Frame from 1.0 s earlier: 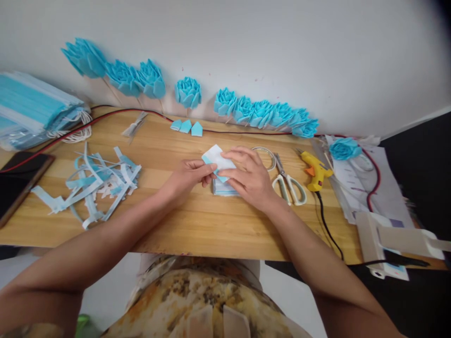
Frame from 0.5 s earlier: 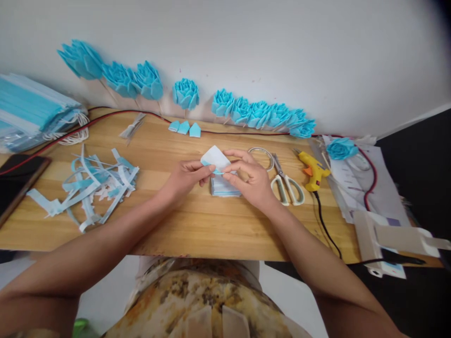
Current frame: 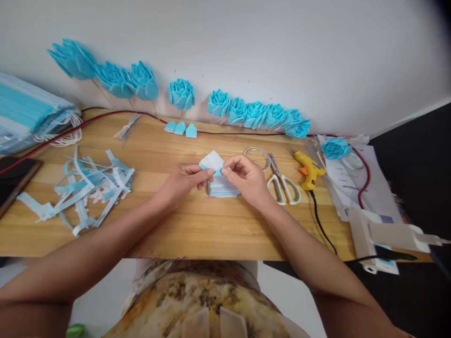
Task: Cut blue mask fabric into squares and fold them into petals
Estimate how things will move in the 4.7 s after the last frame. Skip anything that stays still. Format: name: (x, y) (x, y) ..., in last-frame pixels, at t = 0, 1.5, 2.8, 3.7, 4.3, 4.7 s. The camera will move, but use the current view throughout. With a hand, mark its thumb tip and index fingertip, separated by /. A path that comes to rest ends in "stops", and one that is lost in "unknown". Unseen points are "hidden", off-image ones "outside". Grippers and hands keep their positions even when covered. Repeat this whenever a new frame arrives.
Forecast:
left hand: (215, 172)/(211, 182) (211, 166)/(208, 181) stops
right hand: (223, 170)/(224, 167) (222, 171)/(221, 171) (227, 166)/(222, 152) (227, 169)/(220, 164) (220, 173)/(223, 175) (221, 172)/(225, 175)

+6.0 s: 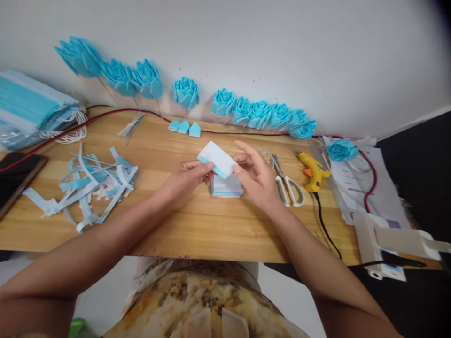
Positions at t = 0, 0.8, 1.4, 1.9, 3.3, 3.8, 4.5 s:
blue and white mask fabric square: (216, 160) (216, 160) (220, 163) (221, 163) (220, 180) (224, 180) (221, 184)
left hand: (215, 165)/(212, 176) (218, 169)/(210, 183) (220, 172)/(210, 188) (218, 170)/(209, 182) (221, 173)/(213, 185) (224, 178)/(217, 189) (223, 174)/(215, 188)
right hand: (233, 170)/(232, 144) (225, 173)/(223, 173) (226, 171)/(225, 152) (223, 174)/(221, 155) (230, 174)/(222, 174) (224, 174)/(221, 170) (227, 172)/(224, 174)

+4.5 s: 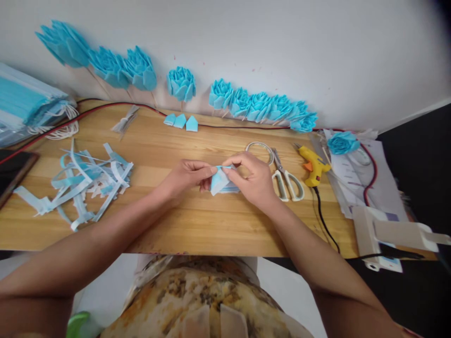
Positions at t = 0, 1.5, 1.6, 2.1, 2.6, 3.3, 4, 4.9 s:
blue and white mask fabric square: (219, 179) (219, 174) (219, 174) (224, 171) (225, 166) (219, 160) (216, 157) (219, 162)
left hand: (222, 169)/(214, 183) (215, 164)/(208, 180) (215, 164)/(209, 179) (217, 167)/(214, 178) (217, 162)/(215, 178) (219, 165)/(213, 177) (217, 164)/(213, 174) (220, 170)/(216, 182)
right hand: (225, 167)/(222, 169) (221, 169)/(225, 178) (221, 170)/(225, 179) (219, 171)/(226, 177) (226, 166)/(240, 178) (229, 162)/(229, 160) (223, 169)/(224, 172) (226, 169)/(226, 168)

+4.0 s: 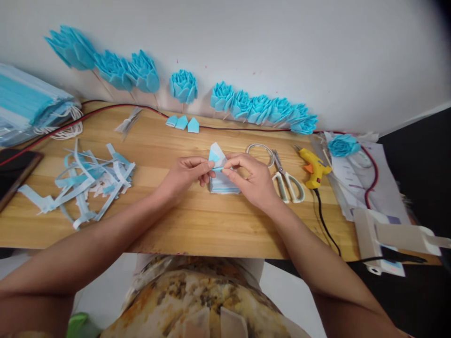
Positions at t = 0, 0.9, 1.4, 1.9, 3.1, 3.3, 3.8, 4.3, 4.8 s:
blue and white mask fabric square: (217, 158) (220, 163) stops
right hand: (224, 170)/(224, 173) (227, 170)/(227, 169) (223, 173)/(217, 155) (225, 167)/(231, 173) (219, 172)/(220, 171) (221, 170)/(225, 174) (224, 166)/(229, 172) (223, 167)/(229, 174) (221, 171)/(223, 173)

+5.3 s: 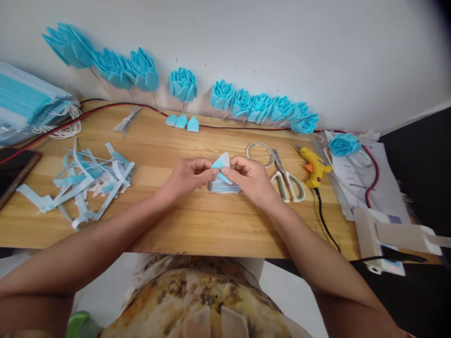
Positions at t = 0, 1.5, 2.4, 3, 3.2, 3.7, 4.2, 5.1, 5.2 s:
blue and white mask fabric square: (221, 166) (217, 158) (217, 160) (222, 165) (225, 163) (225, 162) (225, 162) (220, 165) (219, 165)
left hand: (220, 171)/(213, 178) (221, 167)/(211, 179) (219, 168)/(213, 181) (219, 170)/(213, 183) (217, 162)/(212, 179) (218, 171)/(213, 174) (217, 167)/(211, 175) (221, 170)/(213, 175) (221, 171)/(213, 175)
right hand: (221, 169)/(226, 174) (222, 168)/(224, 171) (222, 170)/(224, 165) (223, 169)/(217, 160) (226, 166)/(220, 157) (226, 165)/(222, 151) (226, 165)/(222, 151) (220, 170)/(216, 153) (220, 170)/(216, 154)

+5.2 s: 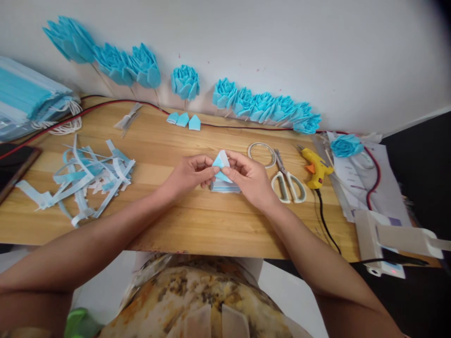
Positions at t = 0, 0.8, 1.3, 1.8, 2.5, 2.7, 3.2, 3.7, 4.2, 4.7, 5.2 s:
left hand: (223, 170)/(215, 174) (219, 162)/(213, 175) (225, 167)/(216, 173) (222, 171)/(214, 175) (223, 169)/(216, 175) (222, 171)/(215, 175) (222, 170)/(214, 176) (219, 164)/(213, 174) (225, 171)/(215, 176) (221, 164)/(213, 172) (225, 169)/(217, 176)

